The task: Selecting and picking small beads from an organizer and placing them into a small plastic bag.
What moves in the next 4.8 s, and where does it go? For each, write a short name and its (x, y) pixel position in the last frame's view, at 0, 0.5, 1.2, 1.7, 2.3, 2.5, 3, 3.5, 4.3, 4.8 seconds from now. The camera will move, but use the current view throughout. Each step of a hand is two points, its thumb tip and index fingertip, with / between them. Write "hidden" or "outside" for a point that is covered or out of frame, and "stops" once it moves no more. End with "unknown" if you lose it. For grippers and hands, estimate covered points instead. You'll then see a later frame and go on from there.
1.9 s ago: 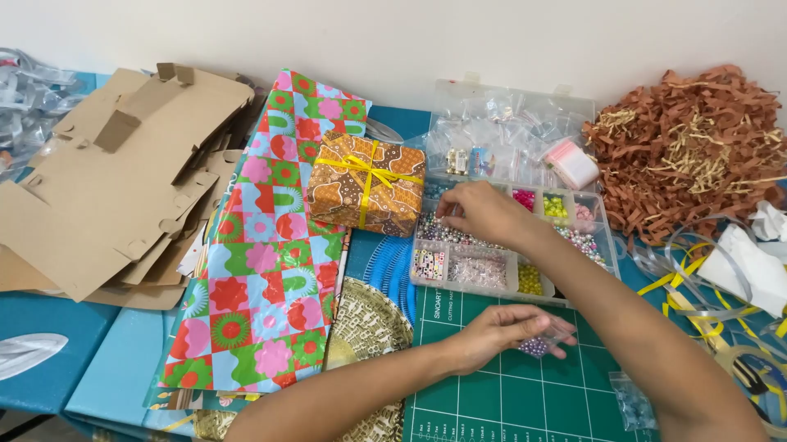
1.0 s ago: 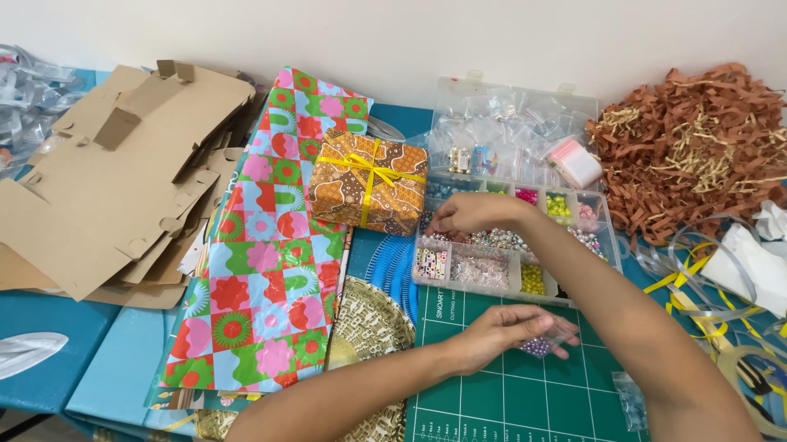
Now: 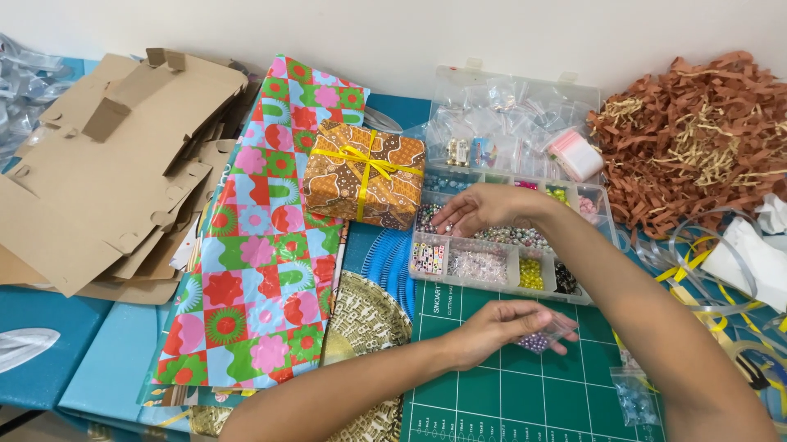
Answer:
left hand: (548, 317)/(573, 324) (548, 317)/(573, 324) (548, 317)/(573, 324) (549, 318)/(574, 324) (548, 316)/(572, 319) (540, 305)/(563, 306) (545, 316)/(567, 313) stops
right hand: (458, 236)/(434, 225) (458, 236)/(437, 223) (454, 220)/(440, 222) (468, 233)/(449, 212) (494, 228)/(488, 213) (541, 259)/(535, 243) (581, 327)/(564, 303) (575, 333)/(554, 316) (576, 327)/(562, 295) (571, 326)/(555, 290)

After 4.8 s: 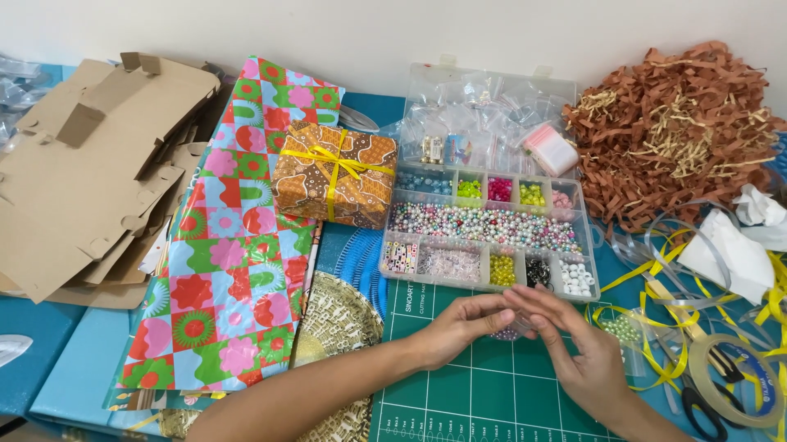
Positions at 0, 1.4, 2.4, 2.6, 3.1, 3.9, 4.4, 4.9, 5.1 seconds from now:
right hand: (535, 324)/(520, 288) (533, 324)/(513, 293) (532, 324)/(512, 293) (535, 323)/(513, 293) (496, 266)/(477, 254) (425, 210)/(417, 214) (446, 215)/(434, 219) (435, 233)/(418, 227) (421, 224)/(416, 220)

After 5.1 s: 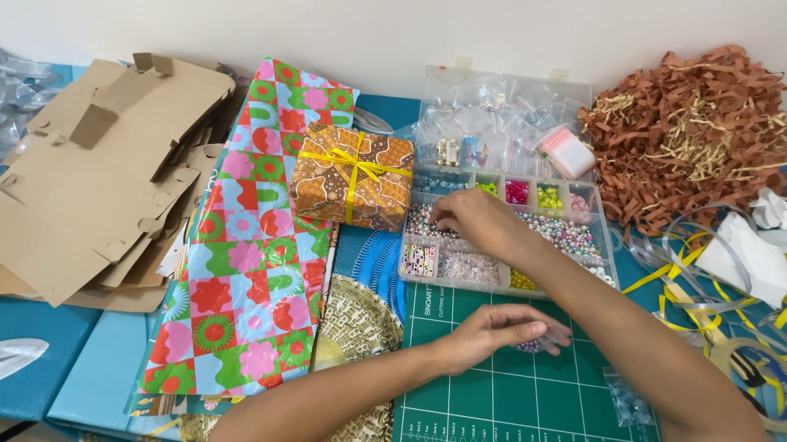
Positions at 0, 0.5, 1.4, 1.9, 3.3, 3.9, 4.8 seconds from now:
small clear plastic bag of purple beads: (534, 341) (535, 342) (536, 341) (534, 342) (544, 336) (545, 337) (553, 330)
left hand: (542, 329)/(566, 329) (542, 328)/(564, 329) (543, 329)/(566, 330) (542, 328)/(565, 331) (543, 327)/(563, 327) (544, 330)/(563, 333) (555, 355)/(572, 346)
right hand: (438, 228)/(433, 223) (448, 214)/(444, 210) (445, 233)/(440, 225) (454, 216)/(447, 215) (568, 332)/(559, 313) (566, 335)/(553, 315) (572, 331)/(569, 322)

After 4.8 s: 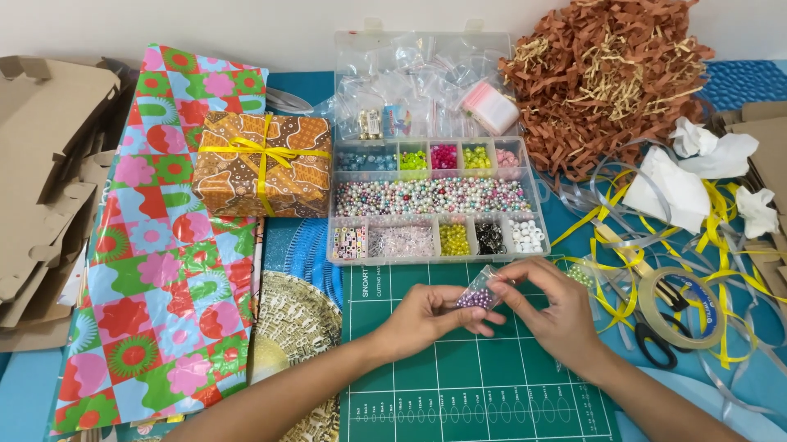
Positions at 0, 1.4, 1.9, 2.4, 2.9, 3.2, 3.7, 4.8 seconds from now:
small clear plastic bag of purple beads: (480, 292) (481, 319) (468, 309) stops
left hand: (483, 317)/(500, 304) (458, 279)/(492, 275) (467, 292)/(494, 288) (469, 294)/(487, 285) (475, 303)/(494, 292) stops
right hand: (496, 290)/(494, 281) (498, 318)/(497, 311) (491, 305)/(483, 299) (483, 305)/(476, 295) (448, 240)/(430, 228) (355, 191)/(340, 189) (372, 212)/(369, 209) (372, 194)/(366, 212)

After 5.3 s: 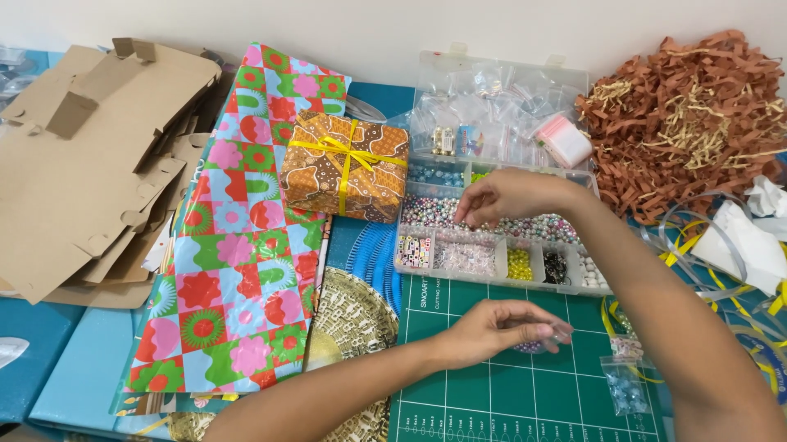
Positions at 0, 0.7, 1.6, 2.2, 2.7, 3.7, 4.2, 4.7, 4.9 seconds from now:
right hand: (466, 223)/(457, 224) (456, 225)/(448, 231) (434, 202)/(409, 199) (433, 228)/(434, 226) (494, 207)/(489, 208) (445, 227)/(439, 228) (465, 210)/(457, 207) (542, 280)/(538, 268) (571, 317)/(563, 303)

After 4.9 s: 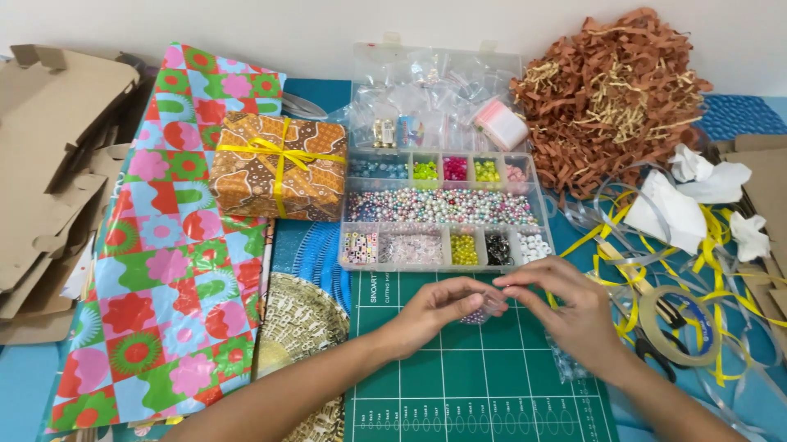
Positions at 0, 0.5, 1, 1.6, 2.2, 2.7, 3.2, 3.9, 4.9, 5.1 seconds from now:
small clear plastic bag of purple beads: (478, 312) (484, 310) (485, 308) (482, 308) (493, 300) (498, 306) (483, 318) stops
left hand: (480, 300)/(502, 295) (484, 299)/(504, 295) (483, 298)/(502, 295) (481, 296)/(499, 291) (497, 323)/(510, 305) (495, 304)/(515, 310) (480, 297)/(504, 299) (485, 291)/(507, 291) (483, 304)/(507, 300) (483, 305)/(508, 301)
right hand: (509, 294)/(501, 281) (515, 300)/(500, 287) (509, 296)/(498, 276) (496, 313)/(497, 299) (509, 294)/(510, 291) (508, 294)/(508, 289) (500, 314)/(496, 308) (480, 242)/(468, 241) (422, 216)/(407, 220) (424, 217)/(408, 221)

